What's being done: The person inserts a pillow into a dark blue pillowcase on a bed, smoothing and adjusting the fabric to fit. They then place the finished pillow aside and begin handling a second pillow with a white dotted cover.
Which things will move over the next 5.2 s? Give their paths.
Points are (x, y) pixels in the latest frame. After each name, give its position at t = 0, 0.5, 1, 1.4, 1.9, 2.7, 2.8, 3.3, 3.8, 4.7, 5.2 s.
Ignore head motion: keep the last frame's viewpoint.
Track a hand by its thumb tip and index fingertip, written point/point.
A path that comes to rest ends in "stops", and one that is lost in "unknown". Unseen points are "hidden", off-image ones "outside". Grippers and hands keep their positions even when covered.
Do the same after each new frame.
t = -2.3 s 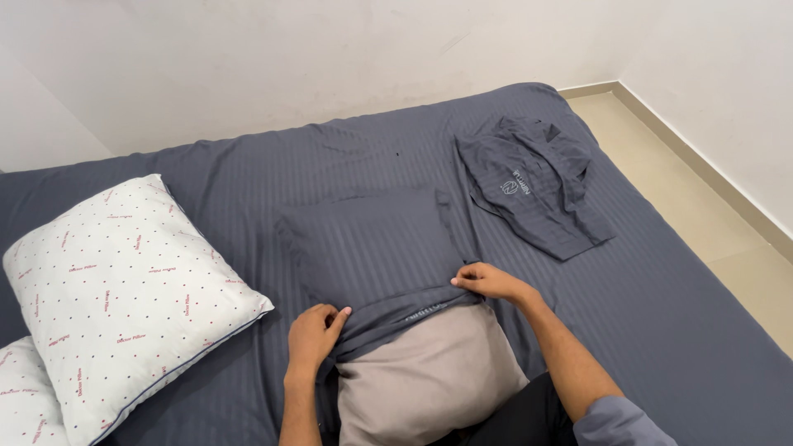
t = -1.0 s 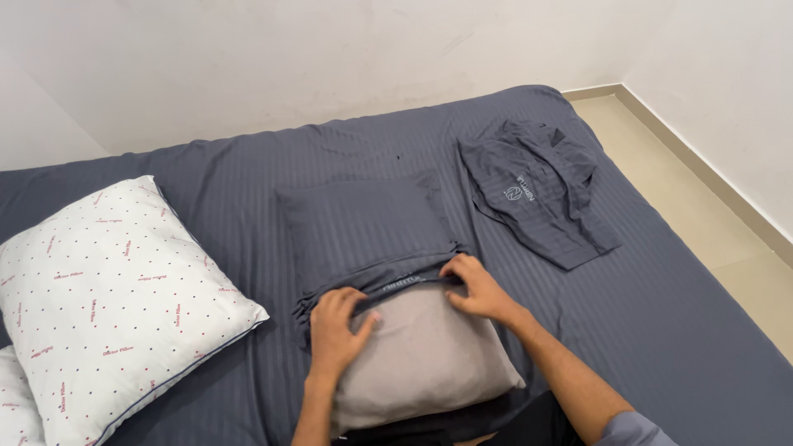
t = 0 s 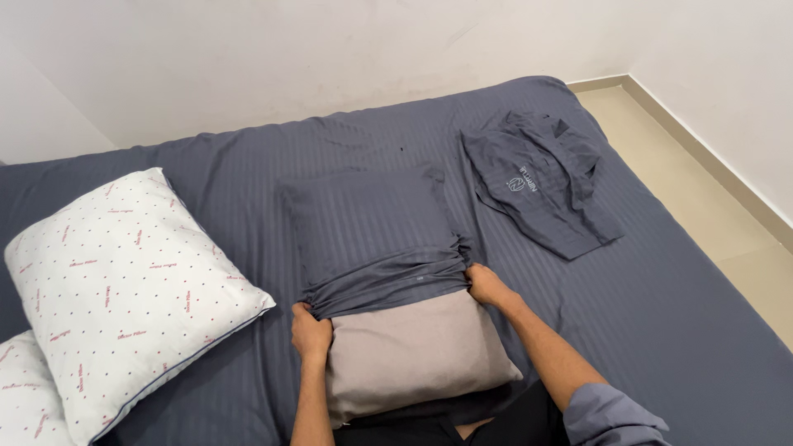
dark blue striped pillowcase: (374, 240) (372, 244) (375, 254) (376, 259) stops
beige pillow: (415, 354) (413, 354) (421, 368) (425, 374) (419, 374) (417, 378) (417, 376) (418, 375) (414, 380) stops
left hand: (320, 316)/(305, 304) (325, 312)/(313, 299) (316, 340)/(311, 314) (356, 341)/(355, 325) (343, 314)/(340, 316) (335, 314)/(334, 312) (333, 312)/(331, 313) (350, 315)/(347, 310) (355, 319)/(354, 317) (360, 319)/(356, 320) (342, 325)/(338, 325)
right hand: (469, 281)/(464, 277) (460, 295)/(463, 281) (475, 297)/(466, 287) (447, 303)/(444, 283) (457, 292)/(460, 286) (473, 302)/(471, 302) (479, 298)/(472, 299) (451, 288)/(450, 283) (423, 302)/(424, 288) (409, 314)/(417, 318) (413, 308)/(425, 311)

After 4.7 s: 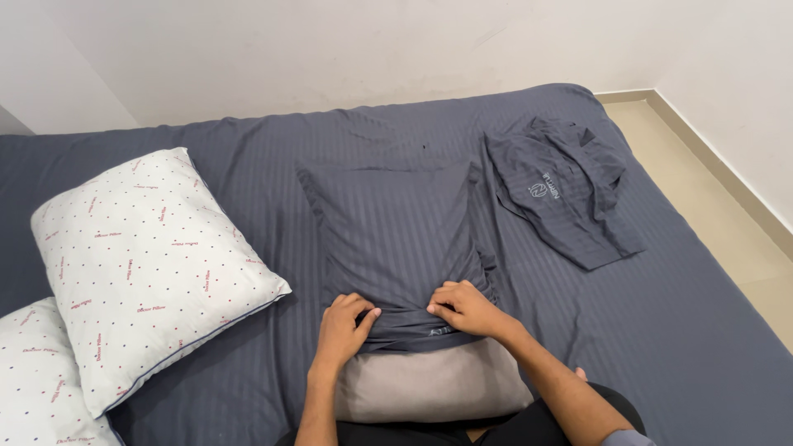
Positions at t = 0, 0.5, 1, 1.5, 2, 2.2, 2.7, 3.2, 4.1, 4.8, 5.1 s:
dark blue striped pillowcase: (399, 254) (400, 254) (395, 257) (396, 256) (398, 258) (400, 258) (399, 260) (398, 259) (397, 247) (381, 232) (384, 230)
beige pillow: (428, 384) (427, 380) (428, 379) (426, 377) (427, 383) (426, 385) (423, 390) (425, 381) (422, 362) (409, 336) (412, 329)
left hand: (378, 310)/(373, 311) (358, 315)/(353, 314) (356, 316)/(347, 322) (353, 312)/(345, 320) (355, 314)/(347, 319) (367, 312)/(359, 311) (386, 327)/(383, 330) (331, 292)/(329, 296) (346, 278)/(328, 259) (444, 356)/(461, 297) (435, 333)/(443, 289)
right hand: (427, 310)/(434, 314) (432, 303)/(443, 307) (451, 309)/(458, 303) (480, 298)/(477, 288) (462, 289)/(463, 279) (428, 307)/(436, 304) (412, 319)/(418, 318) (476, 258)/(484, 257) (482, 244)/(474, 249) (476, 276)/(475, 262) (484, 276)/(480, 266)

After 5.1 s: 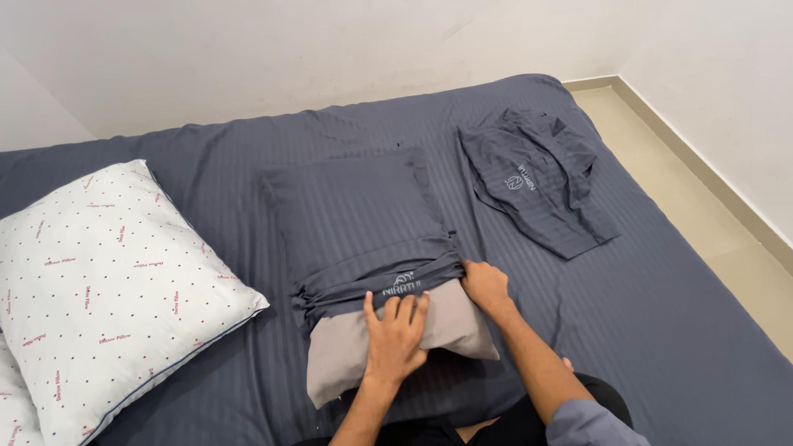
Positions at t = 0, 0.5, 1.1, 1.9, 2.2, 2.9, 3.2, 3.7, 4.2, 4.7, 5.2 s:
dark blue striped pillowcase: (363, 235) (361, 230) (361, 235) (368, 248) (366, 256) (360, 255) (359, 258) (363, 266) (371, 274) (370, 276) (366, 271)
beige pillow: (396, 337) (390, 323) (383, 348) (403, 358) (401, 366) (396, 370) (400, 375) (402, 383) (414, 396) (413, 395) (424, 398)
left hand: (421, 339)/(425, 294) (397, 320)/(378, 278) (348, 308)/(342, 293) (323, 370)/(324, 346) (359, 317)/(352, 295) (352, 314)/(343, 305) (363, 313)/(358, 311) (335, 326)/(322, 307) (317, 337)/(311, 338) (299, 332)/(297, 336) (448, 285)/(391, 246)
right hand: (467, 275)/(463, 266) (472, 329)/(477, 325) (410, 344)/(409, 312) (408, 339)/(400, 294) (412, 348)/(409, 334) (409, 300)/(409, 298) (410, 302)/(408, 301) (414, 310)/(416, 296) (448, 296)/(451, 298) (459, 285)/(458, 285) (450, 280)/(425, 267)

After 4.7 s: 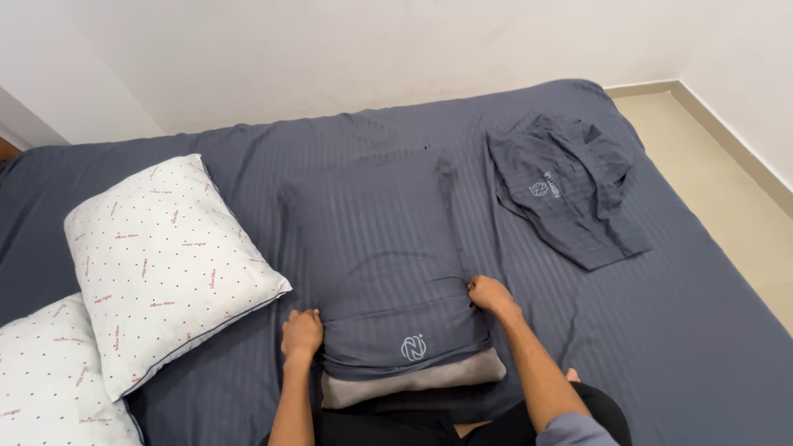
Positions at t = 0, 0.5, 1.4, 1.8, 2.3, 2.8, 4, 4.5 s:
dark blue striped pillowcase: (384, 265) (372, 254) (380, 181) (391, 201) (389, 212) (390, 226) (390, 240) (389, 242)
beige pillow: (415, 380) (416, 376) (399, 308) (409, 308) (412, 311) (419, 325) hidden hidden
left hand: (315, 309)/(313, 314) (446, 273)/(396, 233) (323, 261)/(314, 241) (366, 280)/(347, 262) (366, 298)/(378, 277) (374, 334)/(361, 331) (383, 289)/(368, 270) (381, 288)/(377, 288)
right hand: (469, 281)/(469, 282) (452, 271)/(430, 257) (459, 247)/(457, 218) (434, 254)/(433, 244) (453, 271)/(455, 267) (474, 296)/(474, 278) (426, 291)/(429, 293) (402, 292)/(407, 291)

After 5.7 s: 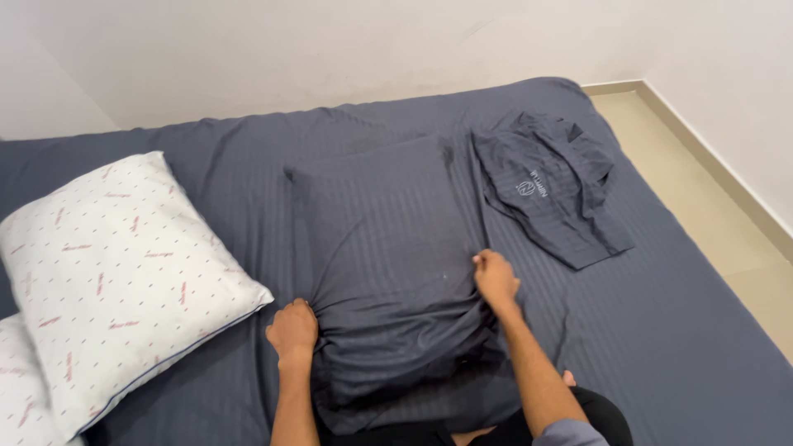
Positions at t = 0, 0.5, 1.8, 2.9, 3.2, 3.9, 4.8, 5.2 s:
dark blue striped pillowcase: (394, 266) (392, 272) (373, 253) (365, 258) (365, 249) (363, 255) (363, 269) (366, 265)
left hand: (308, 303)/(305, 311) (411, 367)/(399, 347) (313, 276)/(269, 265) (401, 336)/(401, 314) (360, 339)/(356, 331) (293, 341)/(278, 345) (314, 310)/(292, 312) (295, 313)/(292, 318)
right hand: (477, 259)/(480, 261) (466, 346)/(464, 326) (458, 271)/(472, 243) (424, 338)/(428, 318) (424, 355)/(428, 353) (400, 363)/(399, 360) (405, 320)/(417, 319) (448, 286)/(454, 287)

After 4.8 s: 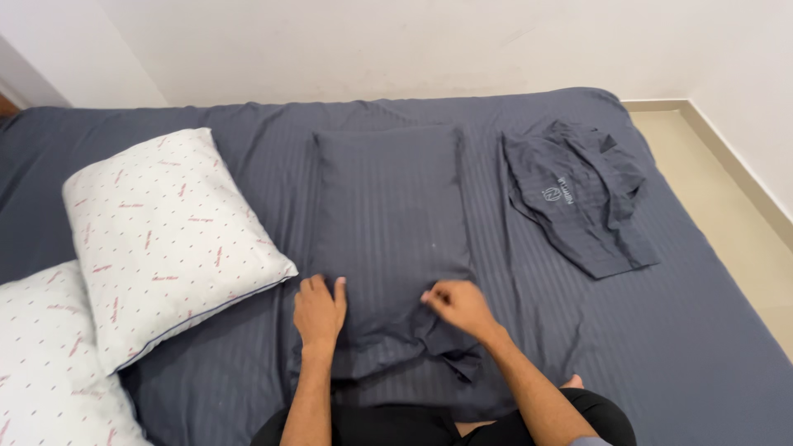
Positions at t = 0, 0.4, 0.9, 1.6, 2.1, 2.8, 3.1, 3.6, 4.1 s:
dark blue striped pillowcase: (390, 248) (393, 246) (389, 242) (396, 242) (381, 247) (416, 191) (422, 226) (407, 225) (403, 225)
beige pillow: hidden hidden hidden hidden hidden (422, 307) (405, 300) (398, 300) (390, 313)
left hand: (342, 280)/(321, 279) (323, 283)/(319, 287) (327, 289)/(324, 281) (364, 279)/(355, 266) (440, 264)/(409, 215) (365, 214)/(360, 192) (333, 280)/(321, 266) (363, 286)/(369, 276) (367, 298)/(366, 303)
right hand: (425, 300)/(436, 301) (470, 275)/(475, 277) (463, 287)/(470, 290) (451, 293)/(475, 266) (456, 303)/(430, 278) (482, 260)/(488, 224) (438, 299)/(452, 250) (426, 293)/(428, 288) (418, 302)/(422, 284)

